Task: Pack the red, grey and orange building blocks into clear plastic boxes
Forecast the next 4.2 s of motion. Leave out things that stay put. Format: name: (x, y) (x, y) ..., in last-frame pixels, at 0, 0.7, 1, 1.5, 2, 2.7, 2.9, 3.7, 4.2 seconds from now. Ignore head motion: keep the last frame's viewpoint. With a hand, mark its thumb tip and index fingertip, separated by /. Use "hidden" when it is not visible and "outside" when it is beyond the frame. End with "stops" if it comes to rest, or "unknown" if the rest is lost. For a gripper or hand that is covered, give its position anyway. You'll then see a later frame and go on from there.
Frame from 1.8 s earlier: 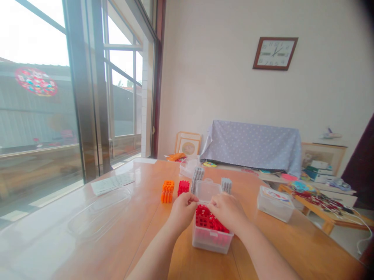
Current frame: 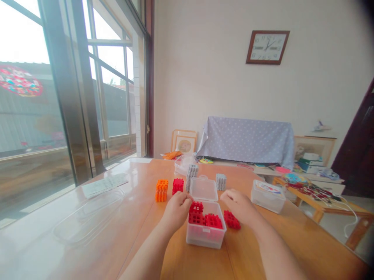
red waffle building block: (230, 216) (231, 214) (232, 196) (204, 202) (200, 206) (198, 211) stops
left hand: (188, 201)/(193, 204) (189, 199)/(192, 202) (191, 197)/(192, 198) (200, 200)/(198, 201) (189, 197)/(189, 198) (187, 202)/(189, 201) (187, 202)/(189, 202) (191, 205)/(193, 205) (190, 204)/(196, 205)
right hand: (224, 197)/(223, 205) (232, 227)/(230, 217) (228, 205)/(228, 196) (206, 207)/(203, 193) (209, 201)/(205, 203) (207, 207)/(202, 206) (209, 206)/(204, 207) (209, 205)/(209, 213) (209, 208)/(206, 215)

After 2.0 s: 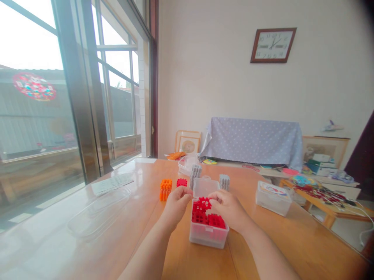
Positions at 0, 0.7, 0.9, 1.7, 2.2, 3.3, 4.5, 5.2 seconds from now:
red waffle building block: hidden hidden hidden hidden hidden (234, 217) (219, 198) (215, 212)
left hand: (192, 196)/(193, 197) (190, 200)/(192, 200) (190, 201)/(192, 201) (194, 204)/(196, 204) (193, 202)/(199, 204) (191, 197)/(194, 197) stops
right hand: (212, 201)/(208, 202) (210, 206)/(205, 206) (212, 205)/(207, 206) (212, 205)/(211, 212) (212, 207)/(208, 214) (237, 225)/(233, 208) (226, 198)/(226, 198) (221, 207)/(220, 209)

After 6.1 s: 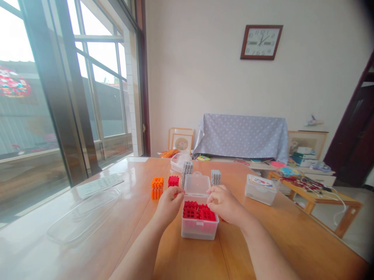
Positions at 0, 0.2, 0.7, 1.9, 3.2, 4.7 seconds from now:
red waffle building block: hidden hidden hidden (228, 208) (203, 206) (202, 207)
left hand: (183, 194)/(185, 194) (183, 194)/(185, 195) (183, 194)/(184, 195) (182, 194)/(184, 195) (183, 194)/(185, 195) (185, 203)/(189, 201)
right hand: (211, 204)/(209, 208) (211, 204)/(209, 209) (212, 202)/(209, 208) (231, 207)/(230, 203) (210, 202)/(204, 203) (210, 203)/(204, 206)

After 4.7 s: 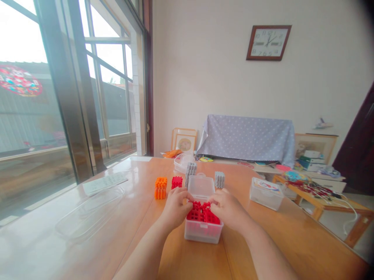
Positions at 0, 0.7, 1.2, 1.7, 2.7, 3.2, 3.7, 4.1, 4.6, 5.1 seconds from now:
red waffle building block: (230, 219) (230, 219) (230, 219) (230, 219) (230, 219) (230, 219) (229, 215) (229, 201) (208, 199) (207, 203)
right hand: (214, 206)/(209, 208) (215, 206)/(208, 208) (214, 205)/(210, 209) (214, 205)/(209, 213) (206, 203)/(209, 215) (227, 198)/(224, 199) (231, 224)/(230, 215) (229, 198)/(227, 197) (213, 198)/(212, 198) (214, 200)/(211, 202)

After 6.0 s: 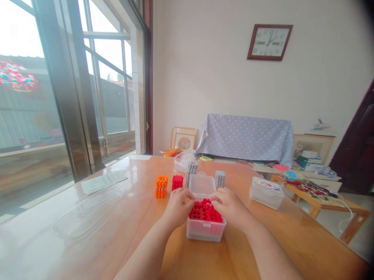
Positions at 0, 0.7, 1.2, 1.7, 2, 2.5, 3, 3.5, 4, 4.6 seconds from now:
left hand: (192, 201)/(194, 203) (192, 201)/(194, 203) (191, 200)/(194, 199) (188, 192)/(189, 188) (184, 184)/(189, 187) (192, 189)/(192, 196) (199, 208)/(197, 197) (205, 221)/(206, 200) (203, 233)/(208, 203) (200, 230)/(208, 205)
right hand: (216, 202)/(211, 205) (215, 203)/(209, 207) (216, 203)/(209, 205) (219, 190)/(218, 183) (222, 183)/(216, 182) (220, 189)/(217, 200) (214, 217)/(207, 199) (213, 231)/(202, 201) stops

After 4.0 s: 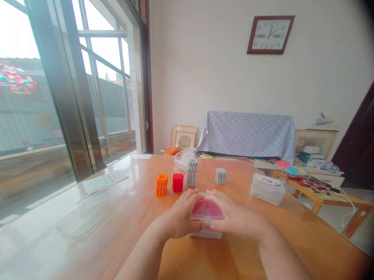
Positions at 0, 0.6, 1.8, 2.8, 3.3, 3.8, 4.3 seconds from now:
clear plastic box with hinged lid: (206, 218) (207, 218) (211, 213) (225, 205) (225, 205) (232, 201) (243, 190)
clear plastic box with labelled lid: (268, 190) (268, 190) (268, 190) (268, 190) (268, 182) (271, 187) (280, 194)
left hand: (203, 230)/(208, 201) (200, 228)/(208, 202) (205, 219)/(206, 195) (220, 210)/(218, 189) (220, 211)/(219, 189) (224, 209)/(224, 186) (239, 198)/(232, 177)
right hand: (212, 228)/(200, 199) (213, 227)/(201, 199) (223, 183)/(222, 179) (254, 184)/(268, 176) (256, 182)/(264, 179) (260, 188)/(268, 181) (272, 193)/(282, 185)

